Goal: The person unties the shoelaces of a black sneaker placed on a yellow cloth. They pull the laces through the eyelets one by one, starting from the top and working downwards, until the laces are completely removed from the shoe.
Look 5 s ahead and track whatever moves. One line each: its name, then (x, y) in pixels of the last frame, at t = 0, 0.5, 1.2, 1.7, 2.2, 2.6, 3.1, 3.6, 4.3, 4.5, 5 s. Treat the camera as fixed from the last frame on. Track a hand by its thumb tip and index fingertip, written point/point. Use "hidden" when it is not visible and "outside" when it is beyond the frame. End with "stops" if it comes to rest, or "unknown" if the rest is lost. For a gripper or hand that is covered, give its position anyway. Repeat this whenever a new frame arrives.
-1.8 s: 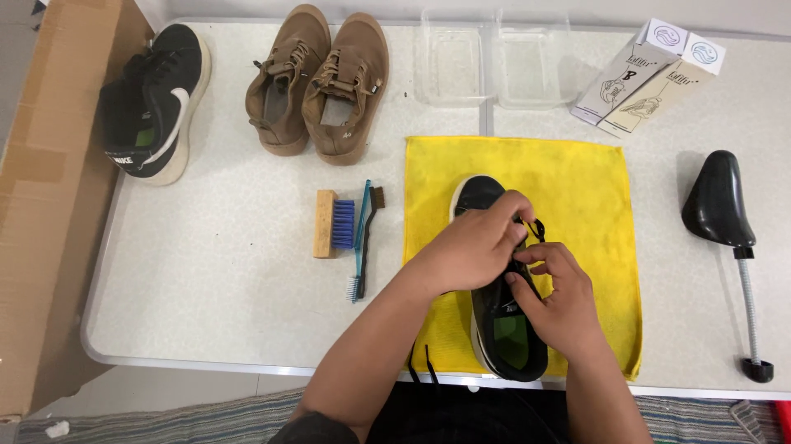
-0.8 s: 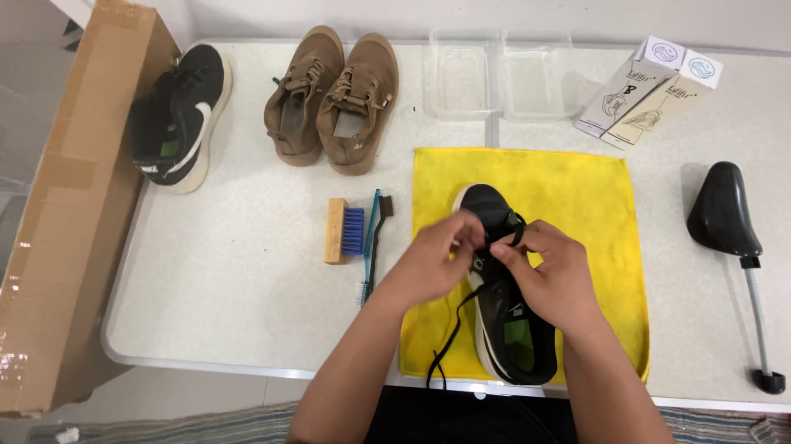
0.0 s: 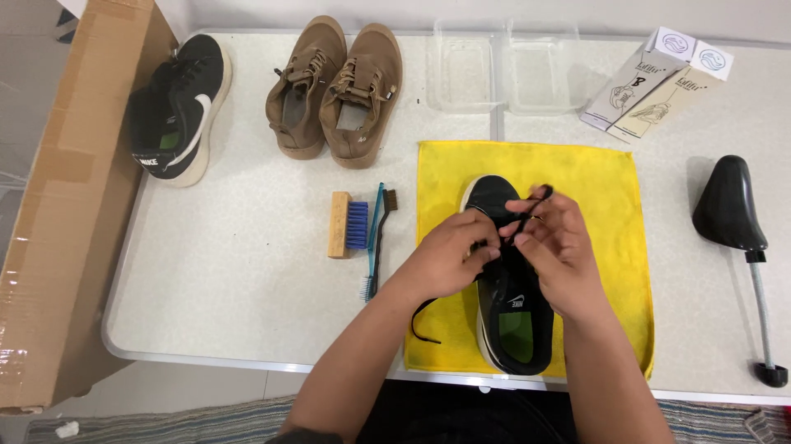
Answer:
black shoelace: (517, 228) (500, 221) (469, 208) (520, 222) (506, 207) (474, 219) (506, 219) (531, 227) (534, 233) (540, 243) (546, 237)
left hand: (497, 250)/(496, 247) (498, 223)/(501, 202) (445, 156)/(451, 149) (518, 254)/(513, 233) (497, 209)/(504, 201) (284, 187)/(255, 156) (498, 222)/(512, 212) (516, 239)/(513, 241) (505, 231)/(503, 242) (503, 232)/(503, 246) (523, 228)/(511, 237)
right hand: (520, 237)/(538, 194) (514, 224)/(520, 228) (521, 243)/(521, 231) (536, 269)/(547, 232) (558, 267)/(552, 251) (547, 256)/(540, 249) (527, 233)/(525, 231) (541, 222)/(540, 224) (568, 235)/(542, 202) (579, 253)/(538, 235) (575, 231)/(550, 229)

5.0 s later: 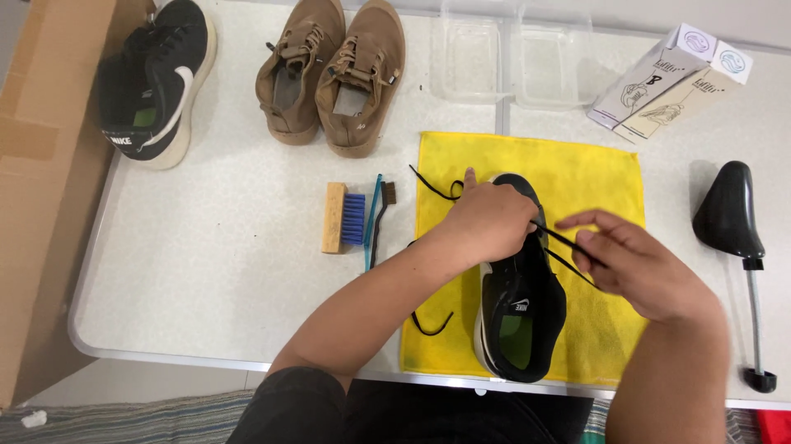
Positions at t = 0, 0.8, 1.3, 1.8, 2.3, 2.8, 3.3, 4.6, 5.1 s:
black shoelace: (552, 237) (574, 197) (598, 222) (564, 192) (485, 199) (495, 194) (545, 249) (559, 267) (566, 269)
left hand: (529, 226)/(515, 236) (587, 200)/(580, 203) (573, 231)/(573, 235) (583, 201)/(590, 179) (510, 146)/(517, 151) (467, 177)/(500, 139) (483, 235)/(498, 239) (527, 220)/(554, 234) (506, 243)/(506, 240)
right hand: (583, 231)/(556, 228) (542, 250)/(545, 238) (649, 188)/(653, 187) (615, 214)/(618, 214) (603, 221)/(609, 216) (521, 256)/(516, 237) (618, 256)/(611, 257) (579, 252)/(569, 255) (603, 328)/(588, 306)

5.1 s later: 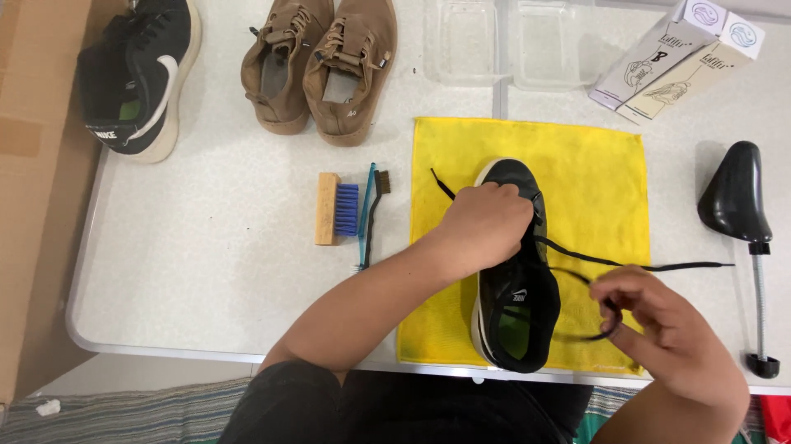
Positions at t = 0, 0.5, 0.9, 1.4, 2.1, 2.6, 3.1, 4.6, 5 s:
black shoelace: (569, 259) (553, 232) (536, 216) (520, 207) (534, 185) (529, 164) (458, 199) (535, 214) (543, 204)
left hand: (506, 233)/(507, 230) (542, 213)/(559, 203) (535, 201)/(547, 198) (503, 230)/(503, 222) (525, 195)/(523, 192) (552, 157)/(554, 156) (443, 159)/(458, 133) (530, 197)/(526, 204) (543, 219)/(538, 212)
right hand: (606, 320)/(590, 298) (540, 254)/(545, 245) (514, 240)/(521, 241) (524, 213)/(529, 215) (536, 197)/(541, 208) (484, 238)/(487, 225) (536, 234)/(544, 222) (532, 234)/(536, 222) (569, 195)/(570, 193)

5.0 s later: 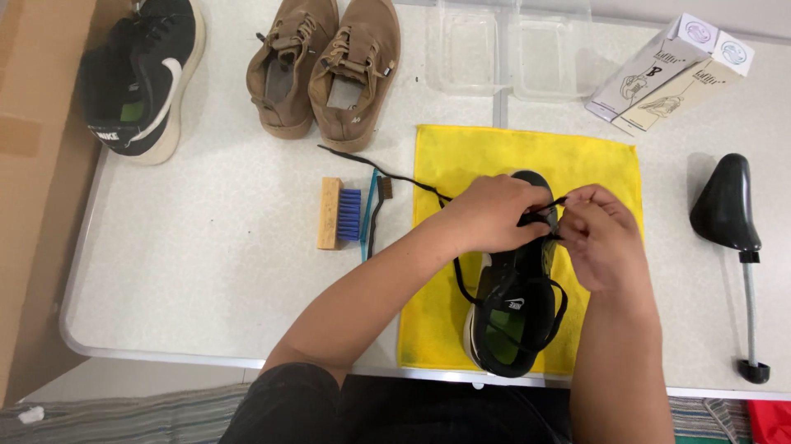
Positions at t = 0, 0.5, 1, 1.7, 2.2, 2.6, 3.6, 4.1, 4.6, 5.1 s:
black shoelace: (544, 210) (543, 208) (550, 207) (571, 213) (568, 224) (579, 221) (514, 283) (514, 283) (519, 225) (532, 217)
left hand: (544, 225)/(539, 218) (537, 204)/(540, 209) (544, 213)/(529, 218) (572, 229)/(557, 232) (561, 217)/(568, 194) (565, 228)/(569, 220) (510, 243)/(531, 255) (505, 226)/(507, 231) (512, 217)/(510, 222) (524, 220)/(519, 219)
right hand: (569, 202)/(570, 199) (554, 237)/(552, 237) (569, 216)/(568, 219) (607, 211)/(599, 200) (579, 214)/(579, 214) (631, 204)/(631, 200) (786, 443)/(778, 443) (554, 251)/(551, 245) (520, 232)/(526, 226) (537, 222)/(540, 214)

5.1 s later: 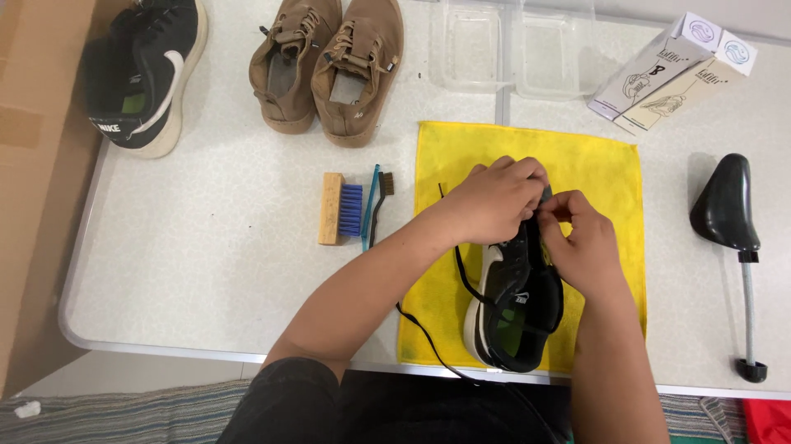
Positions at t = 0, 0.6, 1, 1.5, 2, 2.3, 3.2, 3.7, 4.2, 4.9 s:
black shoelace: (536, 212) (550, 205) (560, 194) (575, 191) (557, 166) (575, 194) (594, 203) (529, 234) (537, 215) (551, 213)
left hand: (529, 215)/(523, 215) (533, 206)/(534, 209) (564, 190)/(564, 182) (564, 196)/(565, 176) (564, 168)/(564, 170) (532, 218)/(536, 211) (511, 200)/(541, 195) (534, 212)/(524, 215) (536, 209)/(529, 209) (545, 217)/(542, 211)
right hand: (541, 217)/(544, 210) (548, 208)/(548, 208) (531, 223)/(539, 211) (548, 197)/(551, 201) (516, 214)/(522, 209) (583, 182)/(588, 180) (622, 202)/(627, 204) (578, 292)/(559, 281) (546, 217)/(544, 209) (548, 223)/(553, 219)

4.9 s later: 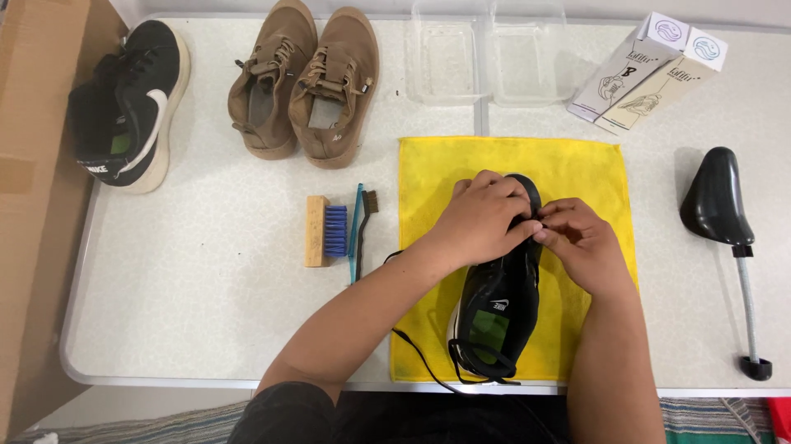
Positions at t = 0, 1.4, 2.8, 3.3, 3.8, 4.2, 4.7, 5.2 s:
black shoelace: (536, 220) (553, 203) (546, 212) (548, 229) (565, 224) (555, 228) (566, 203) (557, 220)
left hand: (528, 225)/(527, 219) (550, 224)/(548, 209) (560, 197)/(565, 191) (547, 206)/(567, 202) (546, 221)/(566, 215) (543, 219)/(570, 197) (549, 196)/(566, 194) (551, 227)/(556, 208)
right hand: (534, 230)/(539, 225) (564, 207)/(569, 213) (541, 219)/(546, 217) (544, 223)/(551, 200) (572, 209)/(583, 192) (571, 205)/(572, 215) (540, 227)/(541, 217) (590, 208)/(590, 210)

